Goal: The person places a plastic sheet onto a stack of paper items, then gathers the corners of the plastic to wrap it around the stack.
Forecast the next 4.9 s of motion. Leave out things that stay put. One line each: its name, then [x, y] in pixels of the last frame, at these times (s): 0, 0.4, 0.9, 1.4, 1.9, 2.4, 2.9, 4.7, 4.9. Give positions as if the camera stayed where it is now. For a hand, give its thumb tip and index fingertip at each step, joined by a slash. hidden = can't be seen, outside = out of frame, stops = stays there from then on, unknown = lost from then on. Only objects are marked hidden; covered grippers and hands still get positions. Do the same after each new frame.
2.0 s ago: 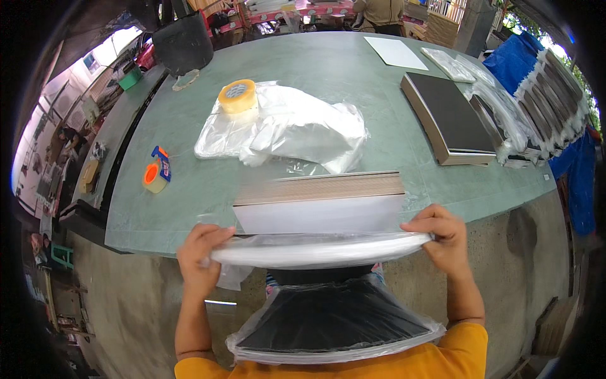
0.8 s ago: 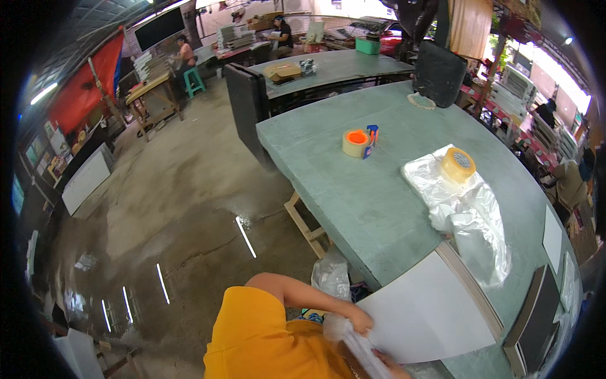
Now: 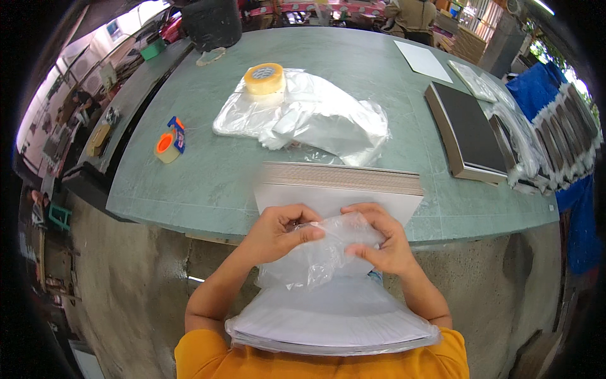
clear plastic bag: [317, 251] [324, 244] [331, 245] [334, 241] [339, 270] [332, 254] [356, 226] [345, 230] [345, 229]
black and white paper board: [336, 207] [336, 207] [336, 207] [336, 207] [336, 207] [336, 207] [336, 207] [326, 251] [326, 251]
left hand: [319, 234]/[321, 227] [313, 216]/[313, 213] [290, 225]/[279, 234] [303, 256]/[295, 247] [245, 265]/[269, 235] [255, 231]/[274, 210] [259, 250]/[272, 233] [224, 217]/[245, 194] [224, 217]/[245, 195]
right hand: [346, 249]/[351, 226] [354, 253]/[359, 246] [371, 226]/[365, 239] [365, 244]/[368, 228] [391, 317]/[380, 323] [396, 325]/[403, 318] [431, 267]/[426, 252] [425, 240]/[421, 222] [425, 242]/[421, 222]

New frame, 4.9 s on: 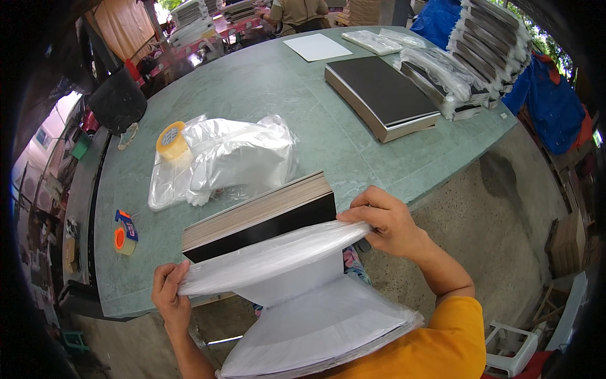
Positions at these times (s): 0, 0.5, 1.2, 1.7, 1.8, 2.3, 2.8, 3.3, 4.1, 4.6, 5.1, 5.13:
clear plastic bag: [275, 258] [274, 258] [273, 260] [274, 262] [274, 262] [285, 286] [314, 308] [321, 321] [323, 308] [317, 308] [311, 308] [309, 309]
clear plastic bag: hidden hidden hidden hidden hidden hidden hidden hidden [246, 158] [246, 152] [205, 216] [223, 217]
black and white paper board: [289, 275] [289, 275] [288, 277] [288, 279] [288, 279] [288, 287] [316, 307] [323, 321] [324, 308] [318, 308] [312, 307] [311, 309]
left hand: [180, 289]/[185, 265] [180, 289]/[185, 265] [180, 290]/[186, 267] [181, 291]/[186, 271] [181, 291]/[186, 271] [201, 312]/[202, 305] [250, 310]/[254, 307] [276, 323]/[280, 314] [243, 158]/[246, 152] [226, 143]/[225, 133] [205, 261]/[194, 243] [242, 279]/[236, 262]

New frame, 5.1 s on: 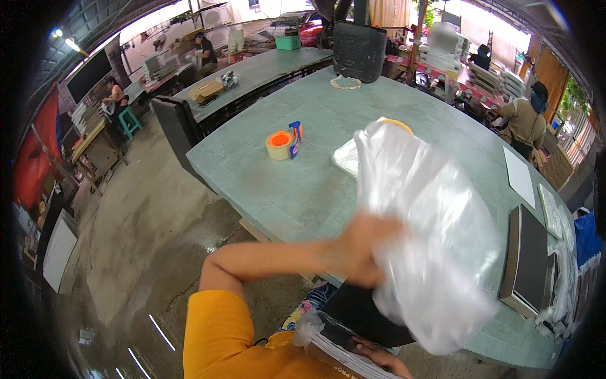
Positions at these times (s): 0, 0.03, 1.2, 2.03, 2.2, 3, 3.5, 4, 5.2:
clear plastic bag: [341, 341] [341, 341] [352, 364] stops
clear plastic bag: [431, 242] [419, 246] [404, 276] [401, 304] [403, 263] [388, 342] [411, 305] [439, 333] [401, 308]
clear plastic bag: hidden hidden hidden [315, 280] [306, 274] [325, 262] [337, 253] [336, 260] [307, 277]
black and white paper board: [341, 341] [341, 341] [352, 364] stops
black and white paper board: [365, 313] [365, 313] [365, 313] [365, 313] [365, 313] [365, 313] [365, 313] [365, 313] [402, 332]
left hand: [389, 262]/[399, 244] [376, 292]/[388, 279] [377, 257]/[378, 235] [408, 299]/[403, 288] [350, 206]/[341, 197] [411, 328]/[406, 327] [356, 307]/[358, 299] [337, 327]/[338, 315] [308, 233]/[313, 227]
right hand: [361, 349]/[358, 342] [364, 350]/[361, 343] [428, 313]/[429, 317] [466, 313]/[451, 310] [465, 326]/[458, 323] [412, 375]/[397, 367] [437, 351]/[444, 336] [506, 325]/[518, 322] [451, 347]/[461, 330]

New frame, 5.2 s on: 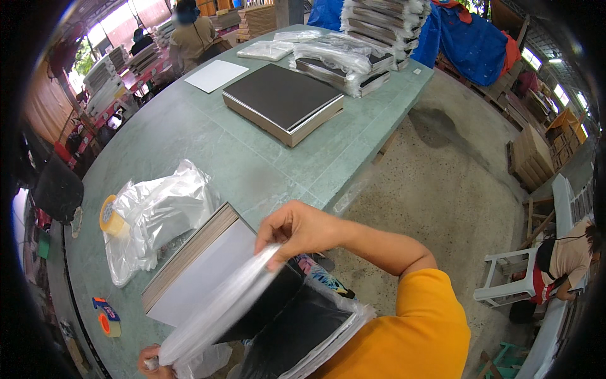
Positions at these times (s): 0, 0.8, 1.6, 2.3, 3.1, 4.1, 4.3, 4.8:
clear plastic bag: [220, 308] [302, 343] [309, 335] [286, 350] stops
clear plastic bag: [204, 360] [227, 349] [231, 349] [201, 320] [202, 304] [174, 321] [186, 325] [217, 342]
clear plastic bag: hidden hidden hidden hidden hidden hidden [161, 366] [177, 368]
black and white paper board: [251, 308] [302, 343] [309, 335] [286, 350] stops
left hand: [161, 352]/[158, 345] outside/[250, 372] [270, 331]/[268, 326] [173, 310]/[150, 291] [189, 319]/[165, 300] [145, 327]/[139, 323] [255, 333]/[243, 326] [188, 344]/[198, 343]
right hand: [277, 265]/[257, 251] [302, 333]/[295, 339] [299, 314]/[294, 311] [251, 320]/[233, 307] [236, 300]/[236, 292] [227, 295]/[239, 287] [202, 327]/[193, 303] [266, 365]/[278, 360]

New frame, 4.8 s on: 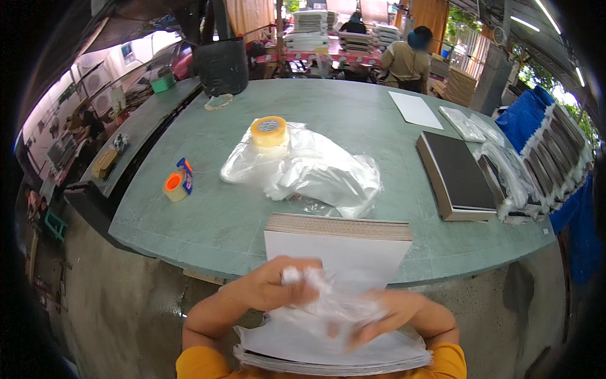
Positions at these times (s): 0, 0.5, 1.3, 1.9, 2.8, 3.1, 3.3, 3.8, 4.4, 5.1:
clear plastic bag: [331, 303] [351, 309] [369, 293] [331, 264] [324, 345] [321, 360] [322, 354] [322, 355] [332, 347] [332, 347]
clear plastic bag: [230, 282] [246, 298] [236, 276] [260, 293] [260, 302] [248, 318] [252, 311] [251, 319] [251, 303] [348, 277]
black and white paper board: [339, 261] [339, 261] [339, 261] [321, 287] [322, 346] [320, 362] [320, 360] [321, 359] [332, 347] [332, 347]
left hand: [311, 287]/[316, 291] [276, 289]/[279, 286] [293, 329]/[292, 319] [246, 259]/[267, 238] [272, 316]/[275, 314] [276, 320]/[274, 321] [268, 307]/[268, 310] [263, 323]/[265, 323] [264, 312]/[264, 306] [352, 298]/[354, 247]
right hand: [350, 348]/[344, 350] [408, 343]/[405, 332] [467, 246]/[471, 237] [421, 276]/[414, 256] [365, 325]/[362, 322] [392, 298]/[388, 299] [383, 348]/[365, 344] [371, 335]/[356, 336] [410, 317]/[382, 321] [336, 296]/[332, 284]

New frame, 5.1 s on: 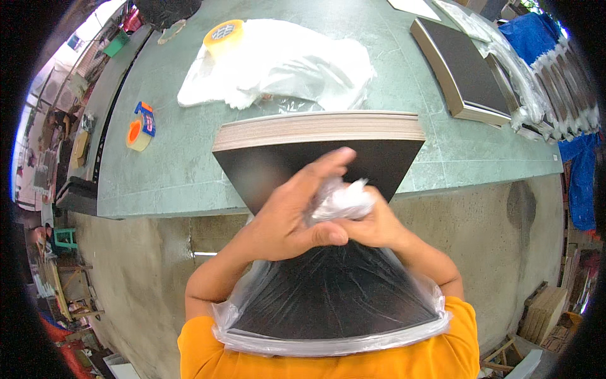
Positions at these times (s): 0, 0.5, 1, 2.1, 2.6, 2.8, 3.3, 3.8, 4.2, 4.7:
clear plastic bag: [339, 201] [310, 226] [304, 214] [314, 223] [284, 212] [273, 220] [295, 256] [341, 223] [379, 227] [297, 202]
left hand: [346, 239]/[342, 156] [296, 205]/[287, 169] [160, 188]/[164, 188] [209, 180]/[209, 183] [242, 188]/[240, 187] [213, 200]/[199, 192] [280, 199]/[288, 223] [277, 254]/[274, 245] [304, 284]/[304, 277] [198, 182]/[186, 180]
right hand: [328, 227]/[321, 209] [357, 210]/[357, 206] [402, 194]/[394, 198] [405, 204]/[395, 214] [380, 206]/[375, 225] [352, 243]/[352, 240] [396, 249]/[365, 245] [398, 238]/[394, 226] [415, 197]/[413, 182] [425, 210]/[421, 188]

